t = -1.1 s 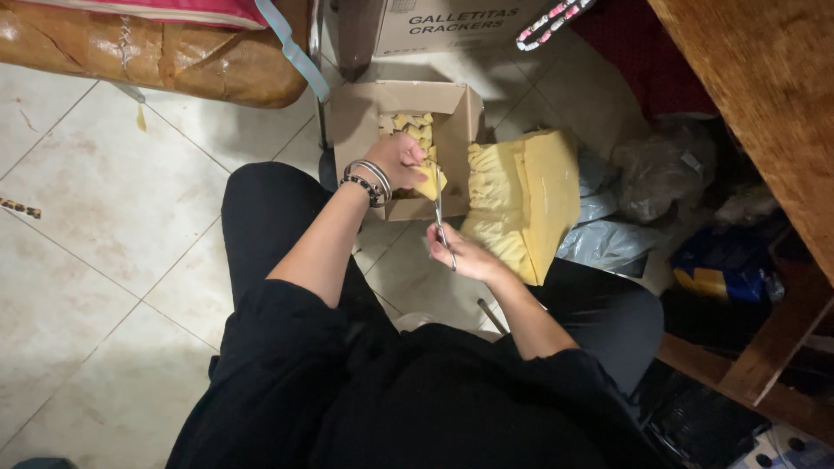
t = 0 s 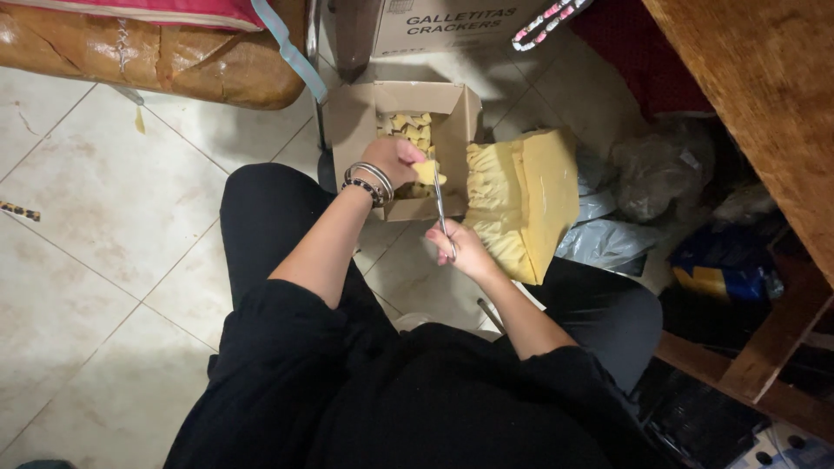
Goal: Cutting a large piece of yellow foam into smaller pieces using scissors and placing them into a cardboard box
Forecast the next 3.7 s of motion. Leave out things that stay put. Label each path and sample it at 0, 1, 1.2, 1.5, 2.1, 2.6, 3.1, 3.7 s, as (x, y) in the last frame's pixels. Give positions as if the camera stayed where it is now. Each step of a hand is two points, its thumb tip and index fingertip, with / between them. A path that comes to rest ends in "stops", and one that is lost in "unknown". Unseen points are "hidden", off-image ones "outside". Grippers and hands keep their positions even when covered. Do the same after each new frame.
metal scissors: (440, 212) (446, 223) (570, 257) (626, 309) (600, 303) (624, 166) (504, 255) (644, 237)
large yellow foam piece: (524, 202) (524, 202) (524, 202) (538, 208) (604, 134) (604, 134) (566, 149) (577, 177)
left hand: (418, 174)/(424, 162) (424, 165)/(410, 134) (454, 192)/(440, 185) (490, 257)/(471, 247) (532, 220)/(504, 216) (524, 206)/(512, 188) (556, 222)/(556, 171) (522, 232)/(560, 221)
right hand: (429, 229)/(431, 237) (444, 253)/(441, 273) (562, 280)/(532, 304) (665, 337)/(588, 336) (615, 317)/(563, 324) (592, 185)/(631, 190) (484, 276)/(514, 275) (610, 245)/(612, 259)

